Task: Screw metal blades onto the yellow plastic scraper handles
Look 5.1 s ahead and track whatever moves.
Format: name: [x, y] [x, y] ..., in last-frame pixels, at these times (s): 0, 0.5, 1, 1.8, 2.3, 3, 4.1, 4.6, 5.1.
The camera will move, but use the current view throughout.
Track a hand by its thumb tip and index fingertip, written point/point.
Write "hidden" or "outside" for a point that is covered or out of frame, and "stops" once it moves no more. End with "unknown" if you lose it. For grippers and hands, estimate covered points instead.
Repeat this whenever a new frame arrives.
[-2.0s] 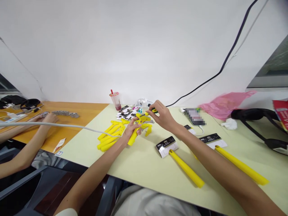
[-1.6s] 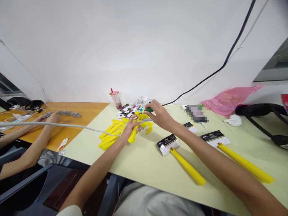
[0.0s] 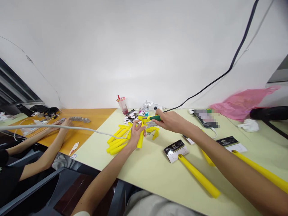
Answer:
green and yellow screwdriver: [151, 118] [157, 114] [159, 122] [158, 123] [158, 121] [162, 116] stops
left hand: [147, 126]/[141, 122] [148, 126]/[142, 123] [143, 125]/[139, 118] [143, 126]/[140, 117] [143, 125]/[140, 117] [148, 128]/[146, 124] stops
right hand: [154, 120]/[156, 117] [154, 114]/[160, 117] [156, 124]/[158, 124] [155, 126]/[158, 126] [155, 123]/[158, 123] [162, 114]/[164, 115] [161, 116]/[163, 117] [160, 117]/[158, 115] [161, 118]/[161, 114]

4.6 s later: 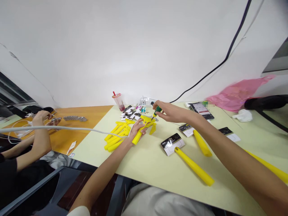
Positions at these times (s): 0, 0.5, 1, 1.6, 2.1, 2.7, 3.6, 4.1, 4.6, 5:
right hand: [156, 112]/[154, 110] [157, 113]/[157, 109] [154, 113]/[157, 110] [156, 114]/[154, 110] [155, 115]/[153, 110] [152, 112]/[150, 112] [153, 115]/[149, 115] [154, 117]/[152, 115] [157, 115]/[154, 113] [153, 116]/[160, 113]

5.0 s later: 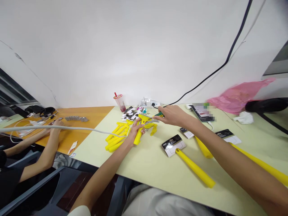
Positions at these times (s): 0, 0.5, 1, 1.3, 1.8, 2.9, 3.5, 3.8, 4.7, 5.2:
green and yellow screwdriver: [158, 115] [161, 115] [154, 116] [159, 114] [158, 110] [138, 111] [130, 111] [140, 111] [168, 107] [163, 119]
yellow scraper with blade: [140, 132] [140, 132] [138, 132] [139, 132] [140, 128] [115, 113] [116, 113] [117, 113] [142, 86] [132, 89]
black and white card sleeve: hidden hidden hidden hidden hidden hidden hidden [137, 110] [159, 103] [151, 110]
left hand: [145, 125]/[141, 119] [145, 125]/[142, 119] [144, 125]/[140, 117] [145, 125]/[141, 119] [146, 121]/[138, 116] [113, 105]/[111, 104] [114, 105]/[112, 103] [116, 106]/[114, 105] [139, 72]/[137, 72] [120, 75]/[119, 73]
right hand: [154, 117]/[161, 114] [154, 115]/[164, 116] [155, 118]/[158, 114] [154, 116]/[163, 115] [154, 108]/[163, 115] [137, 114]/[136, 113] [133, 113]/[131, 111] [143, 112]/[142, 111] [171, 106]/[167, 107] [168, 113]/[162, 119]

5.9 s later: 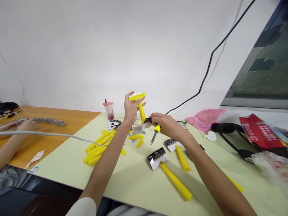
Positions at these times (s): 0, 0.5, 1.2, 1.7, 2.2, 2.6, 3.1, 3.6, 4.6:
green and yellow screwdriver: [157, 129] [155, 131] [157, 128] [158, 126] [164, 128] [169, 118] [179, 108] [175, 165] [194, 153]
yellow scraper with blade: [141, 109] [139, 110] [147, 120] [145, 117] [150, 108] [148, 119] [152, 127] [145, 151] [177, 159]
black and white card sleeve: [147, 123] [145, 122] [153, 115] [153, 113] [153, 104] [153, 108] [153, 111] [141, 135] [167, 142]
yellow scraper with card sleeve: [171, 176] [171, 176] [171, 176] [171, 176] [171, 176] [171, 176] [171, 176] [172, 177] [200, 161]
left hand: [142, 97]/[135, 93] [138, 100]/[133, 98] [155, 110]/[155, 108] [154, 112]/[156, 112] [153, 115]/[155, 102] [153, 110]/[152, 110] [154, 114]/[152, 109] [141, 133]/[140, 131] [167, 141]/[164, 142]
right hand: [159, 125]/[154, 128] [160, 127]/[154, 129] [160, 117]/[154, 122] [157, 115]/[157, 120] [162, 112]/[162, 120] [157, 110]/[167, 116] [157, 110]/[174, 114] [162, 163]/[172, 167] [191, 155]/[192, 156]

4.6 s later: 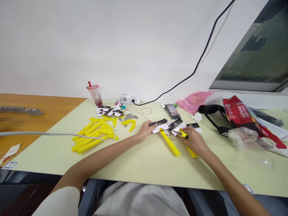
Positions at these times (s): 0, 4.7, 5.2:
green and yellow screwdriver: [182, 133] [174, 122] [173, 122]
black and white card sleeve: [159, 125] [157, 132] [157, 132]
right hand: [180, 135]/[180, 136] [154, 125]/[168, 129] [154, 125]/[167, 130]

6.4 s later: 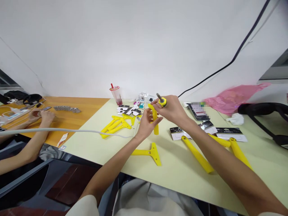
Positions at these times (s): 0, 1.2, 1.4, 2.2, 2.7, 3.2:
green and yellow screwdriver: [162, 101] [152, 127] [153, 126] [156, 125] [155, 126] [163, 106]
yellow scraper handle: [155, 119] [137, 121] [137, 122] [137, 123] [137, 123] [139, 126]
small yellow clamp plate: [148, 127] [148, 127] [148, 127] [159, 133] [160, 132] [158, 116]
left hand: [163, 117]/[154, 110] [140, 111]/[138, 111] [140, 111]/[138, 112] [139, 111]/[137, 110] [138, 111]/[138, 110] [144, 113]/[144, 114]
right hand: [154, 105]/[157, 109] [153, 129]/[150, 130] [151, 130]/[152, 129] [155, 134]/[158, 130] [157, 135]/[158, 131] [157, 115]/[163, 114]

